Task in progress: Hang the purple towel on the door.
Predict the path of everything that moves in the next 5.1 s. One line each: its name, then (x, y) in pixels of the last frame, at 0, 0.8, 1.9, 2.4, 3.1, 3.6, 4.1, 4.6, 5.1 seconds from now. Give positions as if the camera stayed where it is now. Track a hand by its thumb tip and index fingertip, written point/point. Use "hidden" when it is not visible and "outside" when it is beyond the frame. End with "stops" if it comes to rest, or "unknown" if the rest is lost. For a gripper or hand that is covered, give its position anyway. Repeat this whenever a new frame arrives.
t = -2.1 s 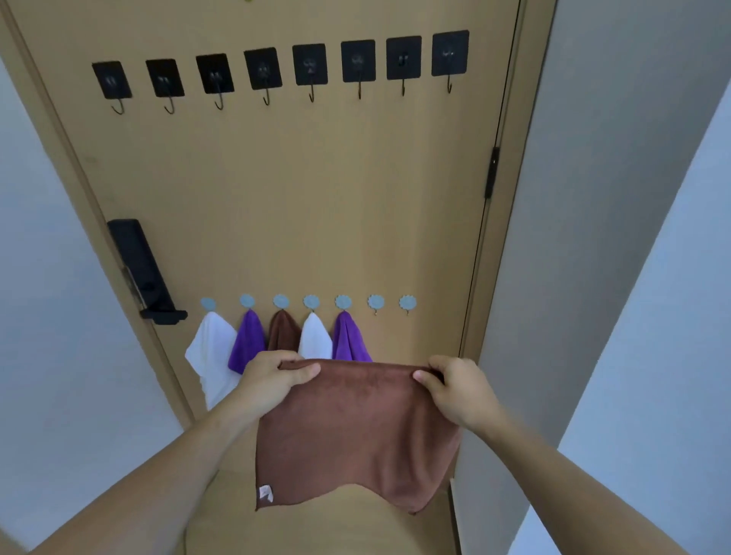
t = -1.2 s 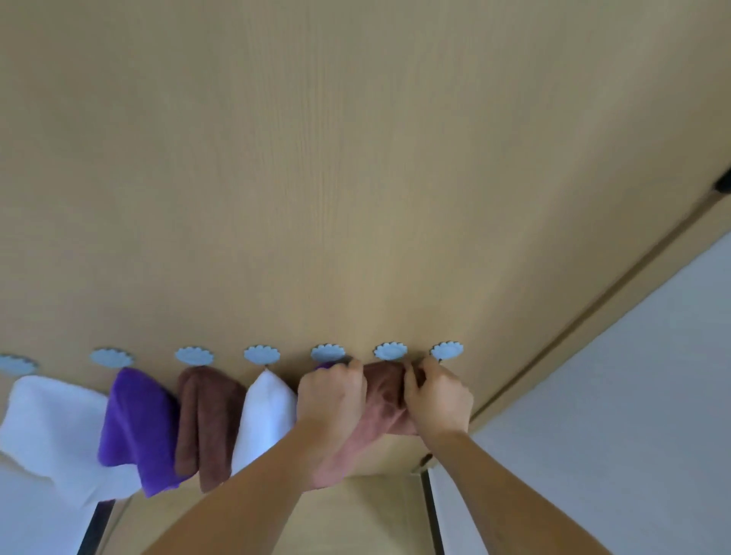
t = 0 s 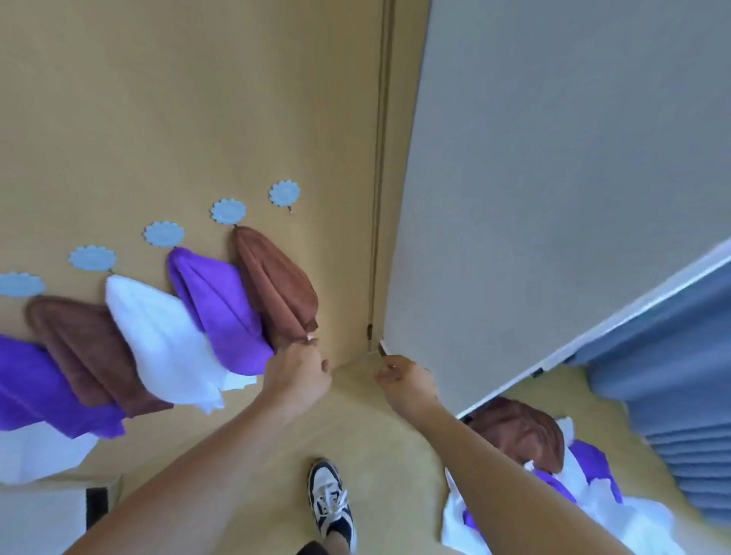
purple towel: (553, 485) (553, 485) outside outside hidden hidden hidden hidden hidden
left hand: (327, 357)/(316, 354) outside/(511, 548) outside/(590, 542) outside unknown
right hand: (379, 371)/(381, 359) outside outside outside unknown

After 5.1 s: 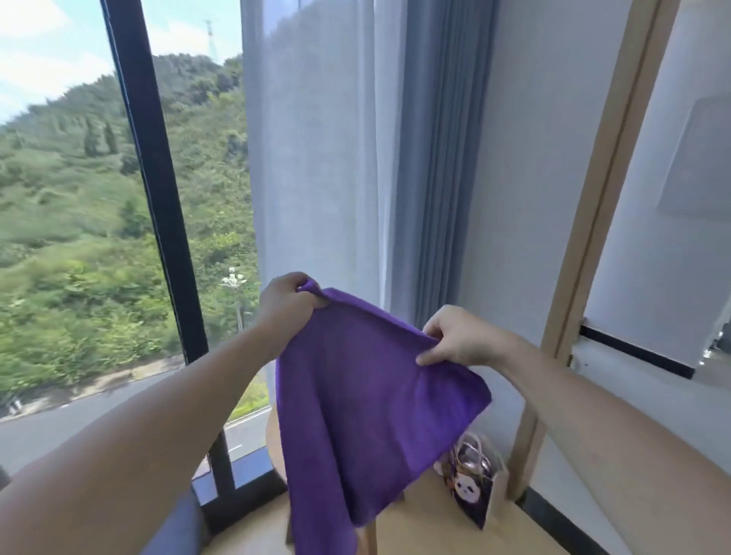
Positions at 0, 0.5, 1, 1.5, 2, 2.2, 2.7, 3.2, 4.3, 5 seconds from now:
purple towel: (365, 406) (321, 315) (308, 276) (358, 315) (396, 407) (390, 415) (355, 403) (346, 428) (343, 397) outside
left hand: (324, 302)/(321, 298) (263, 242)/(261, 241) (251, 198)/(247, 200) (307, 299)/(302, 301) (341, 408)/(344, 410) (337, 415)/(339, 419) (300, 381)/(301, 386) (308, 457)/(306, 461) (253, 395)/(249, 397) unknown
right hand: (417, 363)/(426, 360) (370, 245)/(376, 253) (360, 209)/(349, 209) (409, 294)/(397, 294) (438, 382)/(432, 382) (429, 388)/(428, 387) (378, 359)/(376, 359) (399, 429)/(402, 427) (364, 329)/(362, 329) outside/(3, 534)

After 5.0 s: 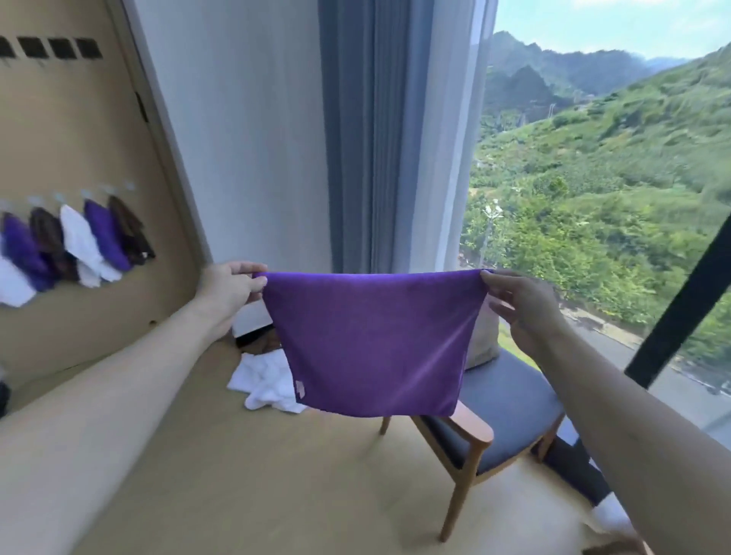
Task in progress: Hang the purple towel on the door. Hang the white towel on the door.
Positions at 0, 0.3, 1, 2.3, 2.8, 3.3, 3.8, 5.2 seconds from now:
purple towel: (375, 341) (254, 326) (128, 244) (107, 199) (131, 195) (136, 204) stops
left hand: (262, 284)/(266, 273) (127, 283)/(123, 279) (10, 219)/(22, 221) (69, 188)/(62, 183) (102, 193)/(117, 192) (124, 207)/(125, 205) (137, 209)/(135, 212) (169, 246)/(176, 246)
right hand: (478, 278)/(484, 273) (336, 240)/(335, 240) (162, 179)/(171, 200) (125, 177)/(131, 179) (138, 183)/(148, 182) (144, 197)/(152, 198) (145, 205)/(145, 206) (173, 251)/(186, 252)

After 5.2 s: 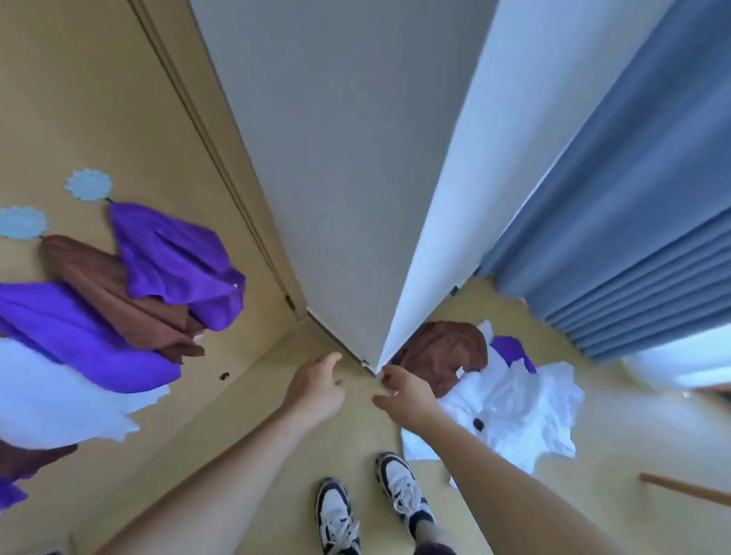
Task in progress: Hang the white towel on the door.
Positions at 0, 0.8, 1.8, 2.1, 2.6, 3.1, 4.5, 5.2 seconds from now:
white towel: (531, 412) (531, 412) (641, 465) outside hidden hidden hidden hidden
left hand: (343, 376)/(340, 352) (441, 462)/(438, 449) (518, 484)/(522, 463) outside unknown
right hand: (374, 400)/(383, 369) (467, 487)/(471, 490) (540, 479)/(556, 483) outside unknown

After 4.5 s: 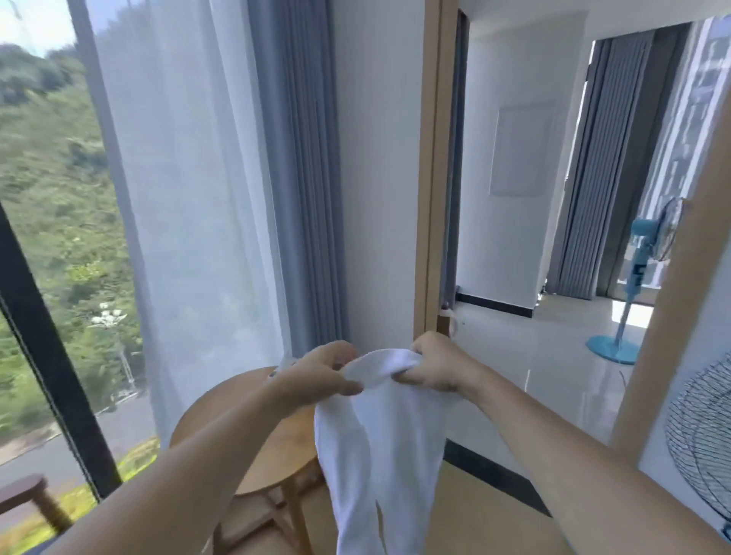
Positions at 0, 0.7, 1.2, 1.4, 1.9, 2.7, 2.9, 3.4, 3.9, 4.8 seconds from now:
white towel: (379, 452) (345, 374) (288, 345) (246, 347) (232, 315) (211, 338) (199, 327) (209, 315) (270, 404) (253, 440)
left hand: (362, 383)/(367, 369) (347, 280)/(343, 285) (244, 236)/(240, 241) (189, 230)/(184, 235) (180, 212)/(167, 216) (141, 234)/(136, 238) (127, 211)/(124, 215) (173, 271)/(174, 272) (241, 405)/(243, 405) (189, 428)/(183, 437)
right hand: (391, 377)/(418, 378) (353, 327)/(366, 322) (294, 282)/(296, 279) (293, 269)/(297, 266) (302, 210)/(294, 216) (248, 223)/(252, 227) (240, 207)/(241, 210) (279, 255)/(278, 258) (325, 351)/(326, 356) (274, 380)/(278, 381)

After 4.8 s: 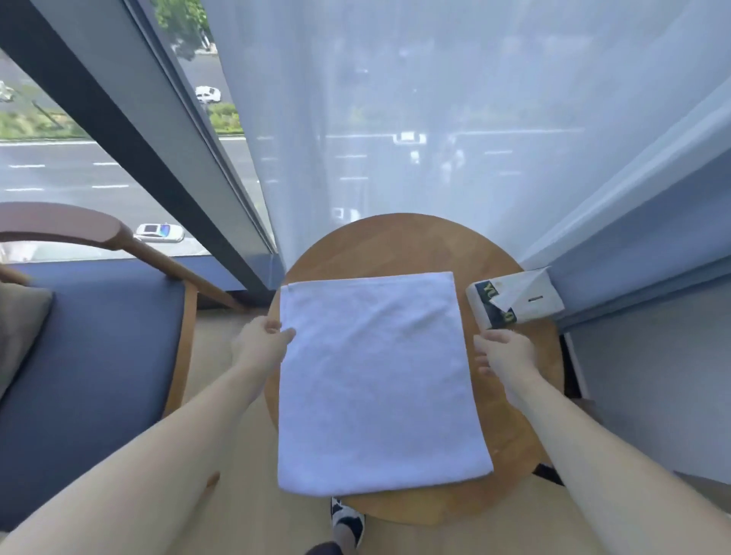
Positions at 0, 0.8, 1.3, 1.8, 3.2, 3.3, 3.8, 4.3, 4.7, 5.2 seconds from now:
white towel: (377, 383) (401, 430) (410, 434) (411, 437) hidden hidden hidden hidden hidden hidden
left hand: (291, 323)/(281, 322) (288, 553)/(292, 550) (343, 541)/(327, 537) (341, 529)/(338, 526) unknown
right hand: (477, 335)/(482, 333) (515, 502)/(518, 499) (530, 513)/(534, 506) (530, 515)/(538, 511) unknown

